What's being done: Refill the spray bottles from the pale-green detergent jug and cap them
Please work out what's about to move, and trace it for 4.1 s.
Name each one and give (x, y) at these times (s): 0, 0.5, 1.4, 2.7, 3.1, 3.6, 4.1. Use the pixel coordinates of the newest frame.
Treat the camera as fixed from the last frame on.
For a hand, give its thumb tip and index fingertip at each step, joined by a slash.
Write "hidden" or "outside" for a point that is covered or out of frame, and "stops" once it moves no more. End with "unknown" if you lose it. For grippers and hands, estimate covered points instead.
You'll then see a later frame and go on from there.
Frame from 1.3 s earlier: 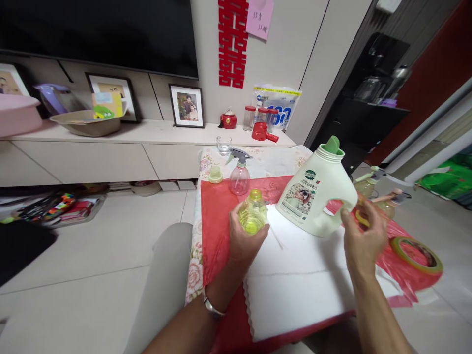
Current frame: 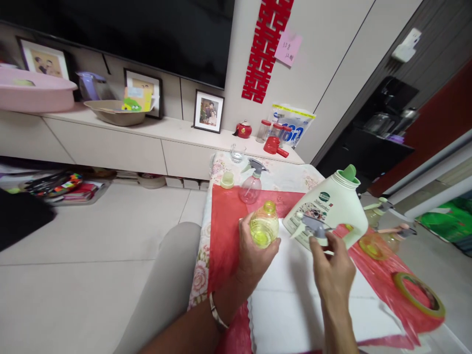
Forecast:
yellow translucent spray bottle: (264, 226) (291, 249) (289, 250) (288, 259) stops
grey and pale-green trigger spray head: (313, 228) (442, 244) (313, 229) (299, 230) (298, 228) (300, 228) (304, 230)
left hand: (275, 239)/(256, 215) (292, 271)/(286, 234) (290, 270)/(285, 234) (284, 261)/(288, 235) (286, 261)/(290, 233) (287, 264)/(289, 232) (286, 263)/(292, 234)
right hand: (311, 235)/(321, 233) (390, 243)/(401, 234) (304, 237)/(308, 229) (301, 243)/(296, 232) (295, 241)/(295, 229) (301, 243)/(297, 228) (300, 245)/(297, 231)

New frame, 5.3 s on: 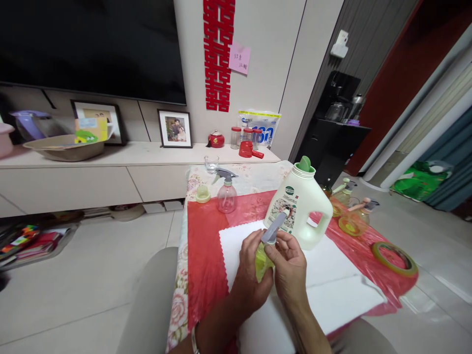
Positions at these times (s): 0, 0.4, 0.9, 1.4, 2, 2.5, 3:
left hand: (268, 264)/(262, 235) (270, 246)/(263, 230) (270, 243)/(265, 234) (275, 242)/(271, 229) (273, 247)/(272, 230) (272, 241)/(271, 228) (273, 244)/(268, 227)
right hand: (266, 244)/(272, 236) (267, 245)/(274, 235) (264, 248)/(271, 234) (258, 251)/(266, 232) stops

